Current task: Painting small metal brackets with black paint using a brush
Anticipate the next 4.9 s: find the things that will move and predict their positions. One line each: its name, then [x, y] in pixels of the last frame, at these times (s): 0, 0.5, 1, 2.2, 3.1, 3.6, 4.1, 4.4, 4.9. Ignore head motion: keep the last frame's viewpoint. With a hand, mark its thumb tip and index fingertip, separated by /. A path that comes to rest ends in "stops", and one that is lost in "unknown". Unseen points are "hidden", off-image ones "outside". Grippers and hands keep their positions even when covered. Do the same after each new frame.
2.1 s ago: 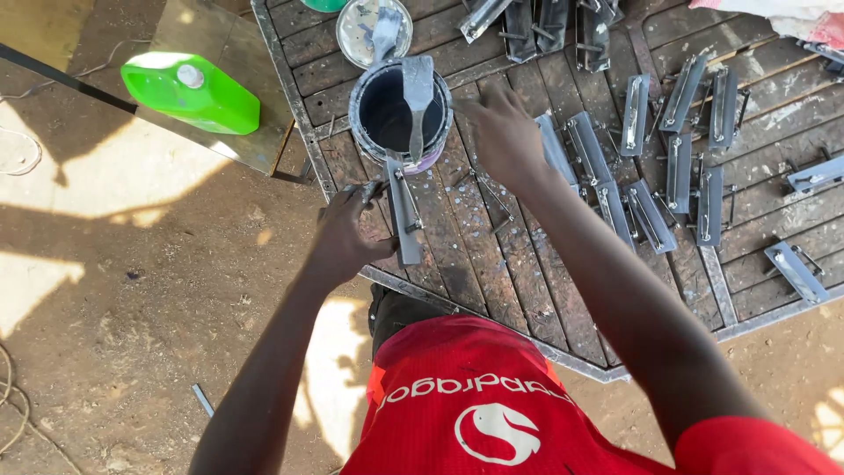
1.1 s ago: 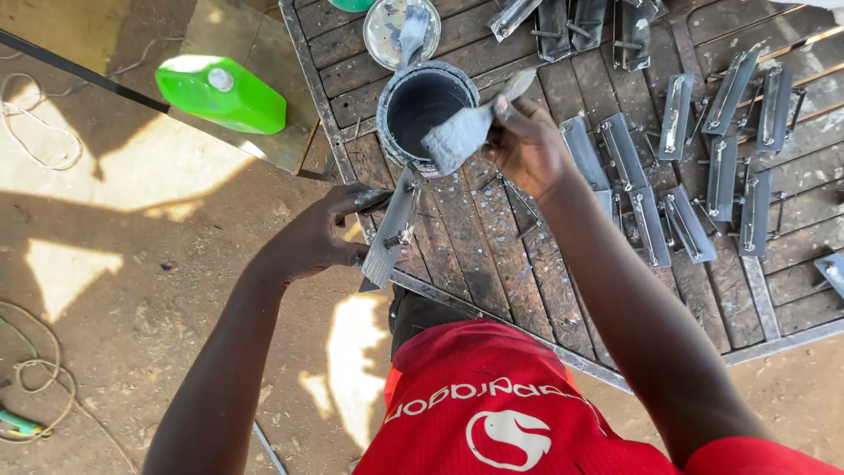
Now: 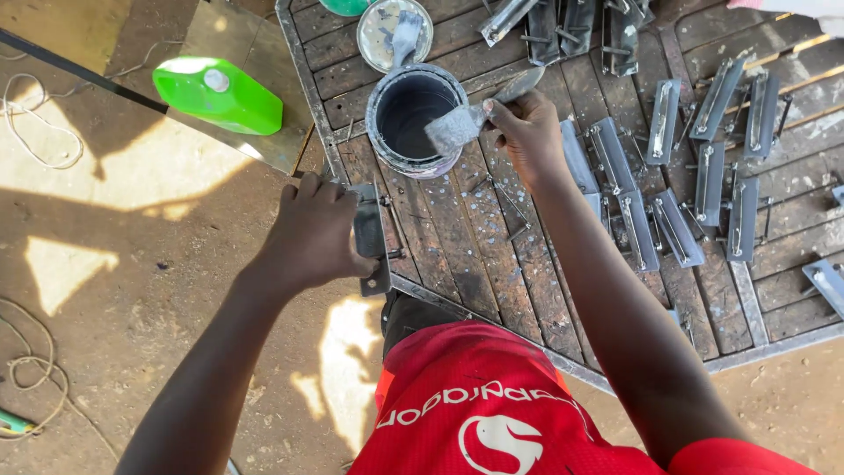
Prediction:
paintbrush with grey-coated bristles: [483, 115] [410, 97] [432, 81] [471, 76] [493, 84] [489, 104] [497, 119] [504, 106] [512, 137]
metal angle bracket: [371, 237] [349, 230] [339, 216] [404, 179] [433, 156] [438, 159] [435, 161] [442, 177] [421, 193]
left hand: [375, 267]/[352, 213] [348, 264]/[331, 217] [342, 254]/[322, 193] [385, 205]/[395, 132] [402, 178]/[417, 174] [402, 186]/[428, 178] [402, 189]/[430, 178] [410, 185]/[442, 172] [399, 187]/[427, 169]
right hand: [487, 106]/[491, 106] [408, 106]/[425, 105] [440, 78]/[440, 86] [490, 71]/[487, 67] [500, 58]/[499, 72] [497, 88]/[498, 94] [512, 99]/[516, 104] [513, 95]/[516, 86] [520, 120]/[524, 126]

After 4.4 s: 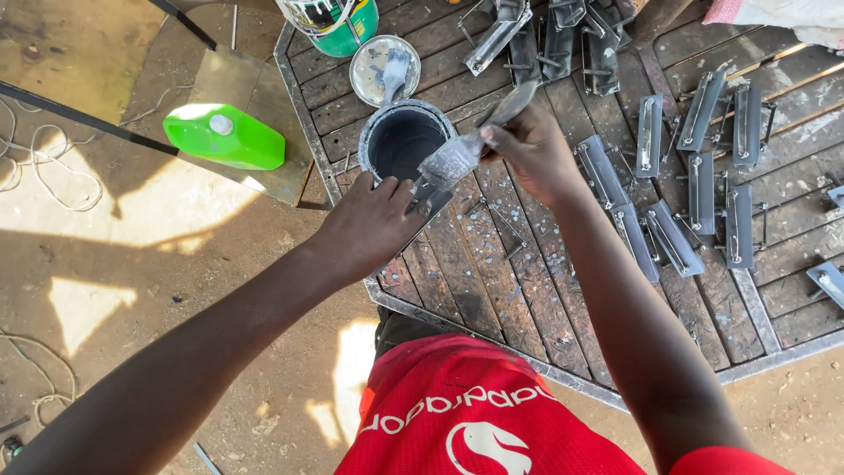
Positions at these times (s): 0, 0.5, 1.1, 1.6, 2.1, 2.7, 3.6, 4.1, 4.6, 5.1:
paintbrush with grey-coated bristles: [477, 140] [487, 168] [480, 158] [482, 141] [410, 115] [424, 129] stops
metal angle bracket: [425, 208] [407, 225] [409, 237] [414, 243] [356, 297] [369, 275] [399, 239] [424, 235] [434, 236] [441, 241]
thin metal rod with two bolts: [504, 224] [504, 224] [504, 224] [504, 224] [504, 224] [504, 224] [492, 219] [478, 230] [476, 234] [468, 239]
left hand: [395, 217]/[424, 203] [386, 220]/[410, 201] [387, 241]/[416, 210] [389, 253]/[419, 222] [367, 305]/[330, 268] [361, 267]/[351, 286] [386, 226]/[404, 265] [408, 219]/[426, 259] [415, 219]/[432, 260] [422, 219]/[442, 259]
right hand: [485, 130]/[487, 120] [493, 152]/[498, 156] [489, 144]/[493, 149] [494, 133]/[500, 126] [411, 137]/[399, 130] [487, 176]/[473, 155] [498, 235]/[493, 223] [481, 246]/[473, 236] [484, 249]/[479, 234] [481, 257]/[479, 241]

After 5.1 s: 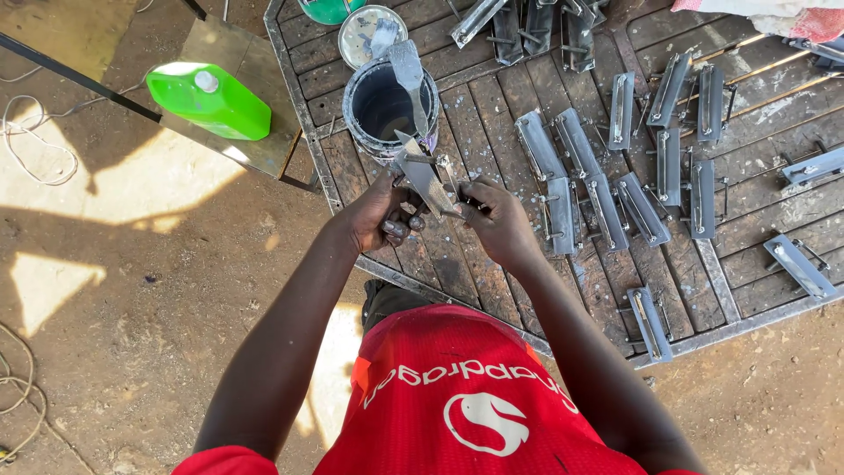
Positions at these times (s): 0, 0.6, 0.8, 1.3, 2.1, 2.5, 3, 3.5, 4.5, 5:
metal angle bracket: [423, 177] [428, 178] [430, 179] [442, 179] [550, 198] [719, 139] [743, 127] stops
thin metal rod with two bolts: [450, 182] [445, 182] [447, 185] [453, 181] [556, 196] [717, 136] [737, 127] stops
metal angle bracket: hidden hidden hidden hidden hidden hidden hidden [571, 6] [433, 231] [428, 236]
left hand: [406, 158]/[424, 205] [410, 164]/[429, 207] [414, 164]/[430, 208] [439, 156]/[447, 209] [522, 168]/[512, 223] [490, 173]/[496, 189] [478, 188]/[481, 200] [480, 189]/[467, 197] [429, 217]/[428, 213] [417, 219]/[425, 229]
right hand: [461, 200]/[461, 187] [458, 202]/[459, 185] [447, 206]/[462, 199] [450, 214]/[468, 173] [556, 203]/[563, 187] [717, 148]/[732, 149] [745, 116]/[779, 128] [570, 20]/outside [439, 228]/[447, 222] [449, 220]/[448, 214]

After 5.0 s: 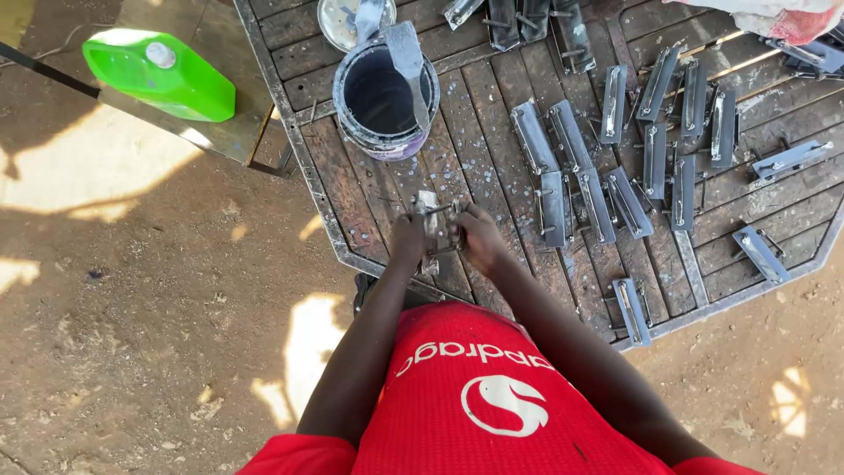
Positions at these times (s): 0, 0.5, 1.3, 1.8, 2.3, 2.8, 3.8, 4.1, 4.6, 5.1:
paintbrush with grey-coated bristles: [411, 75] [411, 75] [411, 75] [411, 75] [411, 75] [417, 64] [381, 74] [390, 82] [398, 76] [407, 77]
metal angle bracket: [427, 232] [410, 228] [419, 224] [452, 208] [378, 191] [315, 145] [327, 13] [328, 4] [342, 34] [311, 32]
thin metal rod with two bolts: [458, 227] [458, 220] [453, 197] stops
left hand: [417, 215]/[423, 224] [397, 221]/[393, 213] [416, 216]/[414, 215] [443, 236]/[446, 234] [383, 224]/[384, 220] [312, 184]/[318, 194] [310, 41]/[315, 53] [309, 40]/[313, 52] [302, 51]/[311, 65] [279, 54]/[284, 66]
right hand: [454, 217]/[452, 211] [447, 230]/[451, 219] [468, 222]/[482, 201] [463, 188]/[470, 178] [431, 141]/[448, 123] [419, 106]/[434, 92] [367, 76]/[374, 63] [385, 91]/[389, 80] [396, 64]/[402, 68] [403, 79]/[408, 73]

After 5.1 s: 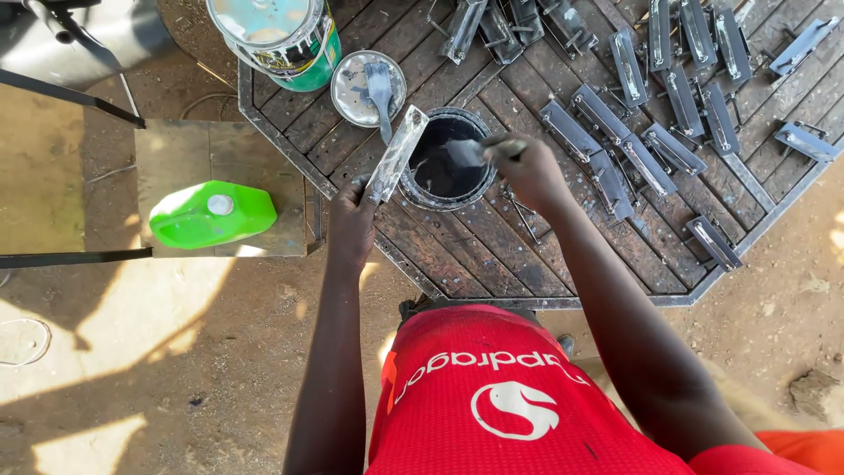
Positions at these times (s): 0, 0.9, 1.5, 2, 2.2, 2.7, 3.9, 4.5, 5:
paintbrush with grey-coated bristles: [483, 150] [510, 170] [490, 140] [508, 123] [511, 124] [502, 131] [511, 128] [470, 195] [510, 160]
metal angle bracket: [397, 154] [412, 167] [425, 166] [420, 165] [416, 171] [415, 171] [427, 179] [421, 148] [435, 153]
left hand: [378, 185]/[383, 192] [390, 198]/[395, 204] [396, 176]/[404, 188] [378, 182]/[386, 197] [369, 187]/[369, 211] [373, 184]/[379, 203] [394, 208]/[384, 218] [395, 200]/[393, 202] [400, 203]/[401, 198]
right hand: [487, 157]/[484, 148] [523, 168]/[518, 171] [523, 117]/[511, 130] [540, 105]/[524, 106] [545, 106]/[526, 107] [530, 111]/[523, 122] [539, 115]/[531, 122] [483, 221]/[475, 201] [526, 163]/[517, 166]

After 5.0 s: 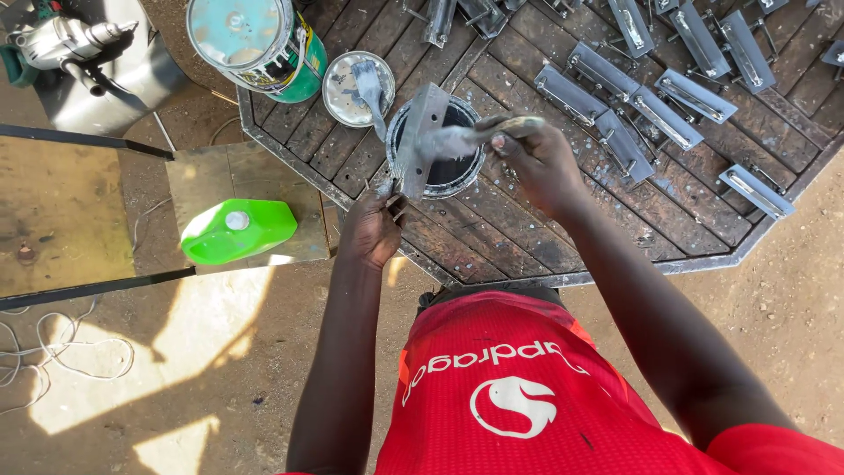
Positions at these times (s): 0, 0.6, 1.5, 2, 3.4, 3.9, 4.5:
paintbrush with grey-coated bristles: [475, 137] [511, 103] [529, 81] [498, 147] [429, 171] [470, 121] [526, 117]
metal angle bracket: [419, 140] [434, 148] [428, 150] [427, 152] [408, 169] [401, 183] [388, 173]
left hand: [392, 195]/[392, 189] [399, 198]/[401, 188] [394, 203]/[391, 193] [385, 186]/[390, 196] [367, 203]/[381, 207] [369, 203]/[377, 213] [354, 206]/[360, 205]
right hand: [489, 138]/[483, 142] [536, 97]/[519, 103] [547, 86]/[534, 77] [520, 122]/[507, 133] [442, 158]/[443, 162] [488, 102]/[485, 106] [524, 107]/[528, 118]

